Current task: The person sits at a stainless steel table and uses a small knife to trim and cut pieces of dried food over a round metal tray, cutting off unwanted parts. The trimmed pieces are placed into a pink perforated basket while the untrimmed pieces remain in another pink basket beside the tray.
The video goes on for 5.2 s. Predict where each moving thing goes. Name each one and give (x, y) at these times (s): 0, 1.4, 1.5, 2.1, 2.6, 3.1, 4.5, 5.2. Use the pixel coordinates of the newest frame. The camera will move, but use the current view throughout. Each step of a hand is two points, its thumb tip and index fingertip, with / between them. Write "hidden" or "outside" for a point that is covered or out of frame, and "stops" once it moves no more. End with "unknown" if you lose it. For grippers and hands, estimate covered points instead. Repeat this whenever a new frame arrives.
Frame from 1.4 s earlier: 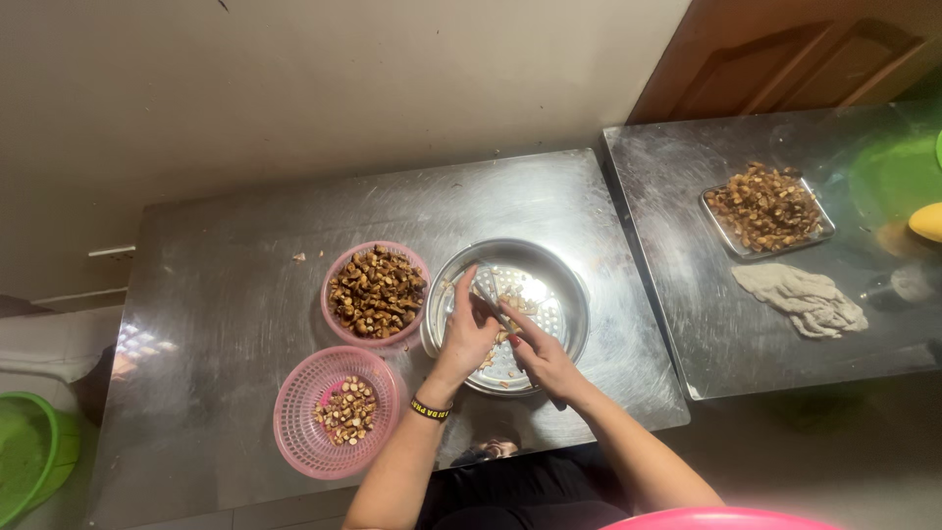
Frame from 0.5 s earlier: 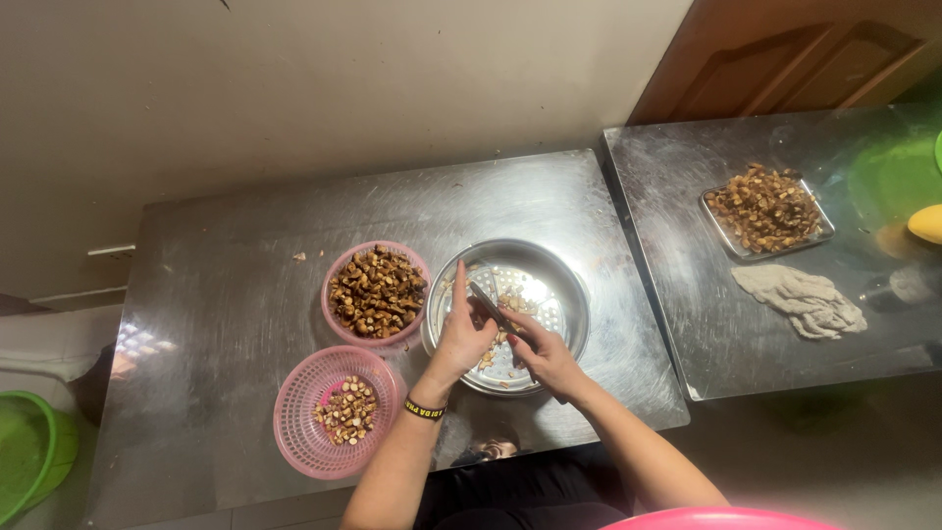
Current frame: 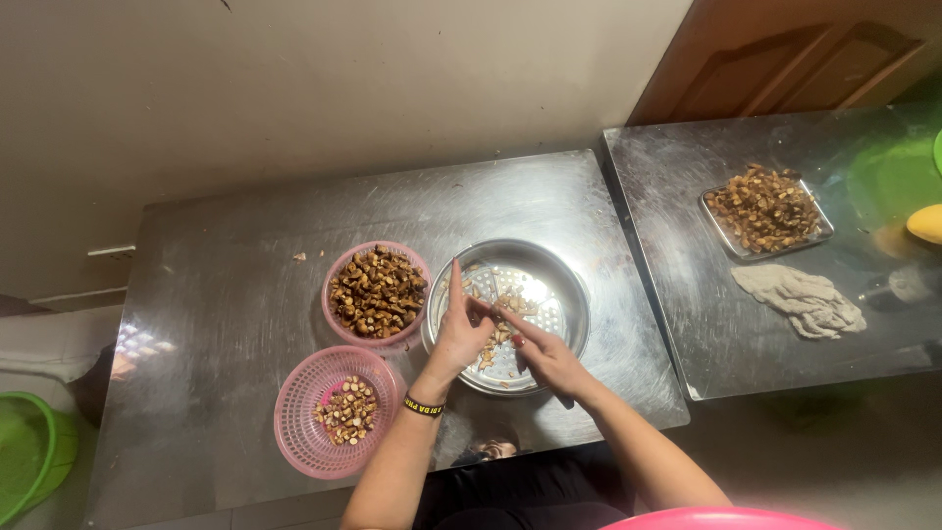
small knife: (511, 325) (509, 327) (508, 327) (509, 329) (534, 334) (536, 335) (444, 359) (443, 363)
left hand: (490, 318)/(448, 261) (488, 322)/(443, 264) (487, 323)/(443, 264) (487, 323)/(444, 264) (492, 318)/(468, 270) (476, 312)/(475, 305) (426, 338)/(423, 327) (422, 350)/(426, 334)
right hand: (511, 336)/(499, 305) (511, 342)/(498, 308) (507, 342)/(494, 308) (512, 342)/(496, 310) (530, 321)/(515, 295) (534, 321)/(518, 297) (438, 360)/(427, 327) (442, 353)/(418, 331)

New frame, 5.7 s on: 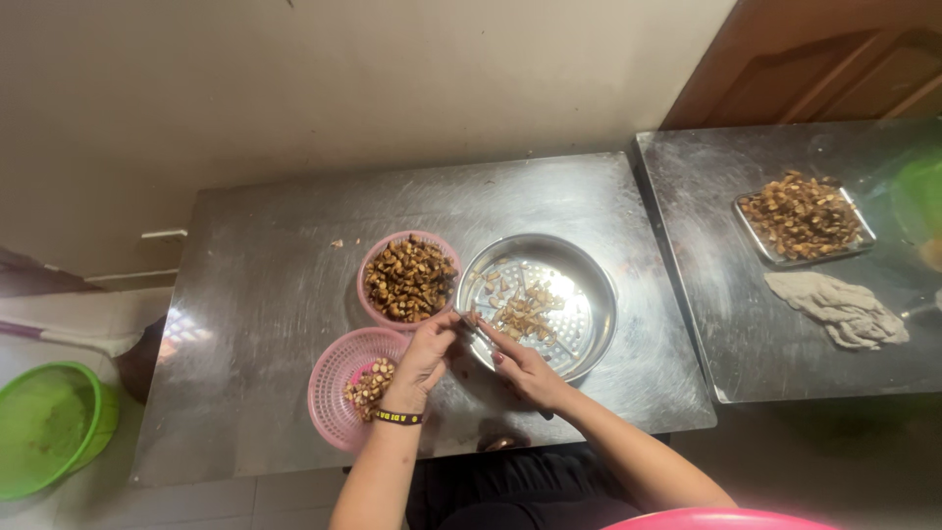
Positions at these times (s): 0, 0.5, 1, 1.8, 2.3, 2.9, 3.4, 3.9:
small knife: (492, 344) (513, 330) (524, 336) (524, 322) (554, 324) (553, 321) (563, 332) (536, 323)
brown dried food piece: (461, 322) (491, 319) (500, 320) (507, 313) (508, 305) (528, 309) (520, 305) (515, 298)
left hand: (465, 325)/(474, 310) (501, 309)/(512, 307) (507, 315)/(512, 314) (515, 309)/(519, 311) (514, 303)/(518, 283) (537, 304)/(550, 287) (529, 293)/(530, 293) (523, 297)/(527, 276)
right hand: (489, 354)/(476, 315) (517, 346)/(509, 308) (518, 330)/(507, 304) (525, 330)/(515, 298) (550, 308)/(541, 281) (559, 314)/(537, 295) (563, 320)/(563, 285) (537, 325)/(524, 293)

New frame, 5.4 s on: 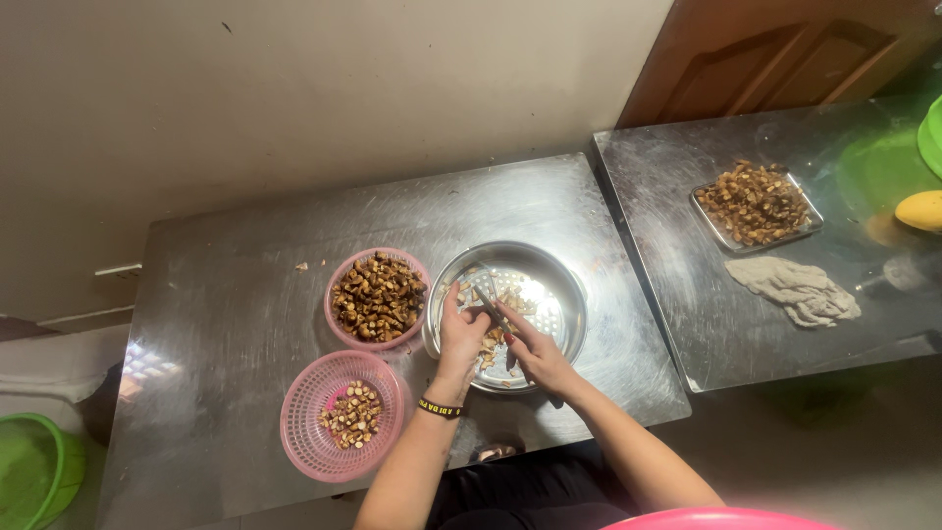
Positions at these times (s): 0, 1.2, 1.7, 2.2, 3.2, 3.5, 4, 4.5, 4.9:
small knife: (502, 322) (499, 318) (505, 320) (521, 323) (502, 317) (503, 318) (505, 321) (536, 332) (547, 325)
left hand: (489, 309)/(458, 275) (492, 313)/(463, 280) (492, 310)/(471, 279) (480, 300)/(465, 273) (493, 309)/(468, 284) (488, 308)/(463, 280) (487, 307)/(451, 280) (495, 310)/(499, 299) (411, 288)/(408, 276)
right hand: (498, 331)/(490, 294) (496, 326)/(491, 301) (503, 320)/(490, 301) (517, 322)/(506, 291) (502, 316)/(496, 295) (499, 322)/(491, 299) (500, 331)/(498, 294) (530, 311)/(521, 281) (543, 302)/(527, 302)

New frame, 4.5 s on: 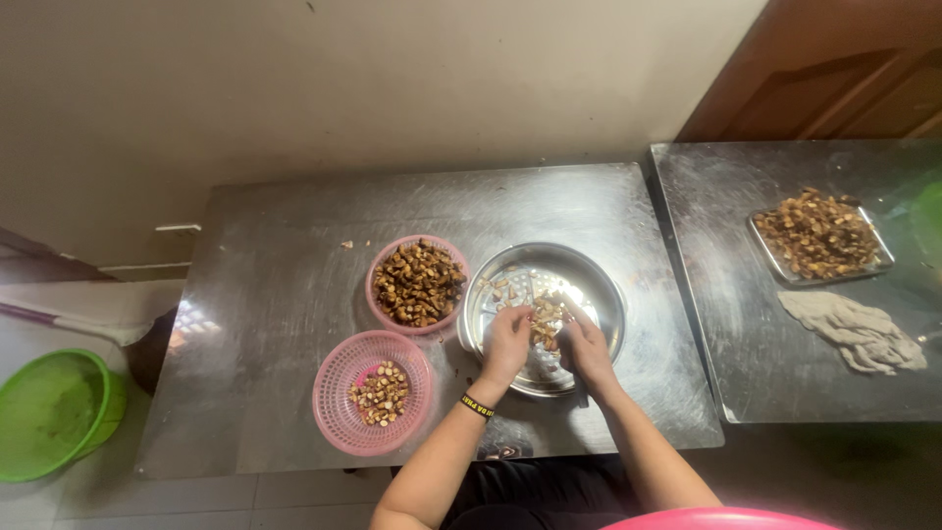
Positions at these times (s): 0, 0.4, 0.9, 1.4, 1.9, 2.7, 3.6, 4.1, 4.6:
small knife: (567, 339) (579, 333) (538, 337) (512, 325) (507, 324) (481, 350) (490, 359) (512, 323) (533, 320)
brown dried food piece: hidden hidden (438, 293) (494, 309) (488, 324) (454, 345) (462, 326) (501, 325) (521, 311)
left hand: (528, 311)/(533, 301) (448, 279)/(446, 266) (449, 283)/(450, 274) (496, 308)/(505, 288) (496, 310)/(507, 292) (455, 354)/(470, 338) (465, 322)/(473, 302) (507, 317)/(518, 296) (525, 307)/(535, 290)
right hand: (564, 316)/(558, 285) (578, 309)/(561, 307) (546, 330)/(527, 324) (517, 336)/(509, 304) (511, 346)/(511, 305) (497, 371)/(481, 330) (491, 352)/(479, 322) (517, 349)/(519, 306) (532, 324)/(528, 295)

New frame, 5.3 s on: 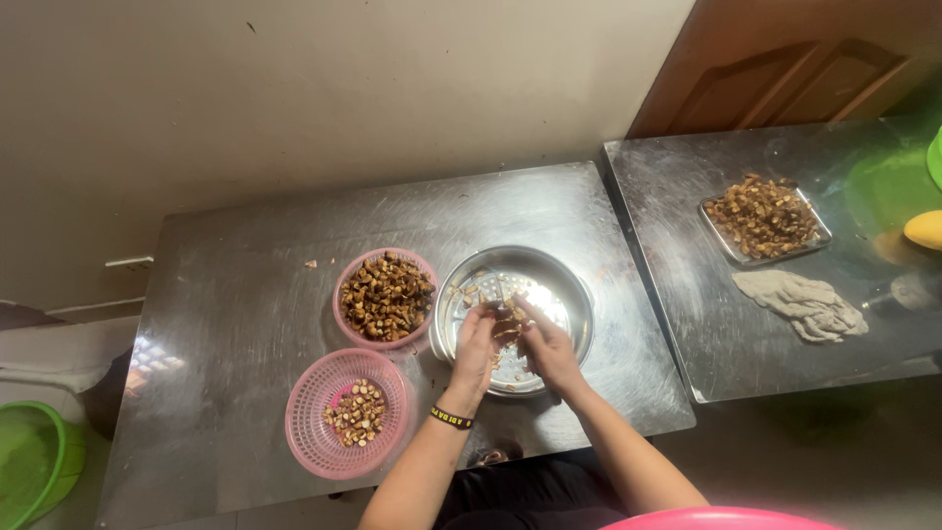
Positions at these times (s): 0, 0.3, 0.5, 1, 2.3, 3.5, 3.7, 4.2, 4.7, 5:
small knife: (520, 325) (510, 322) (506, 319) (515, 319) (498, 311) (516, 322) (534, 322) (496, 311) (504, 313) (526, 321)
left hand: (491, 309)/(498, 297) (496, 305)/(503, 297) (495, 306)/(498, 297) (494, 302)/(496, 298) (489, 303)/(500, 291) (487, 296)/(497, 292) (475, 297)/(486, 290) (487, 300)/(498, 291) (490, 296)/(499, 289) (481, 294)/(490, 286)
right hand: (522, 319)/(514, 291) (509, 329)/(502, 297) (504, 332)/(500, 299) (518, 317)/(508, 294) (501, 330)/(497, 294) (519, 310)/(499, 299) (529, 313)/(529, 284) (499, 328)/(497, 294) (509, 313)/(497, 293) (520, 316)/(521, 282)

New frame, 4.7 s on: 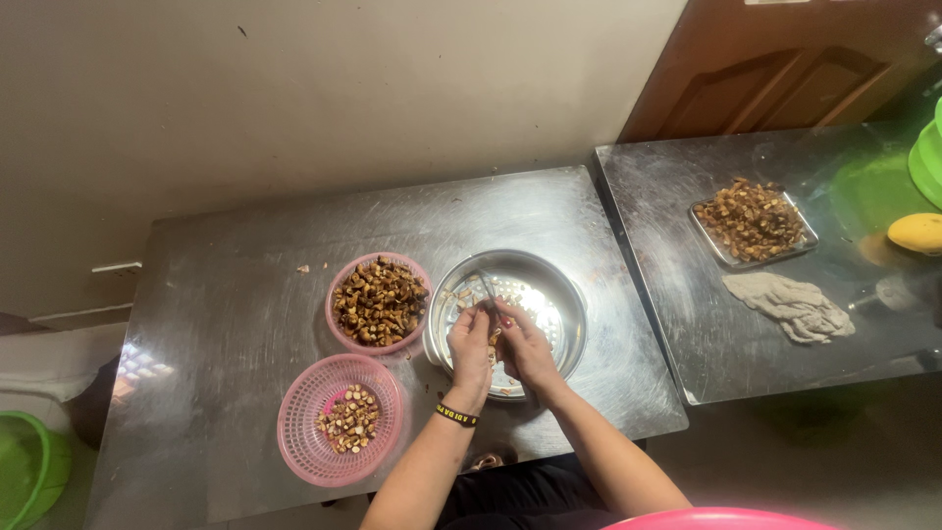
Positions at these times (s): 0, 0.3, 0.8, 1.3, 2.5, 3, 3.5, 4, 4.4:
small knife: (497, 317) (520, 325) (493, 316) (515, 326) (501, 319) (519, 324) (495, 316) (526, 330) (524, 333)
right hand: (503, 317)/(490, 296) (514, 319)/(515, 286) (494, 329)/(490, 295) (516, 308)/(497, 302) (500, 318)/(489, 296) (515, 319)/(513, 291) (497, 329)/(492, 295) (523, 310)/(504, 299) (524, 322)/(511, 299)

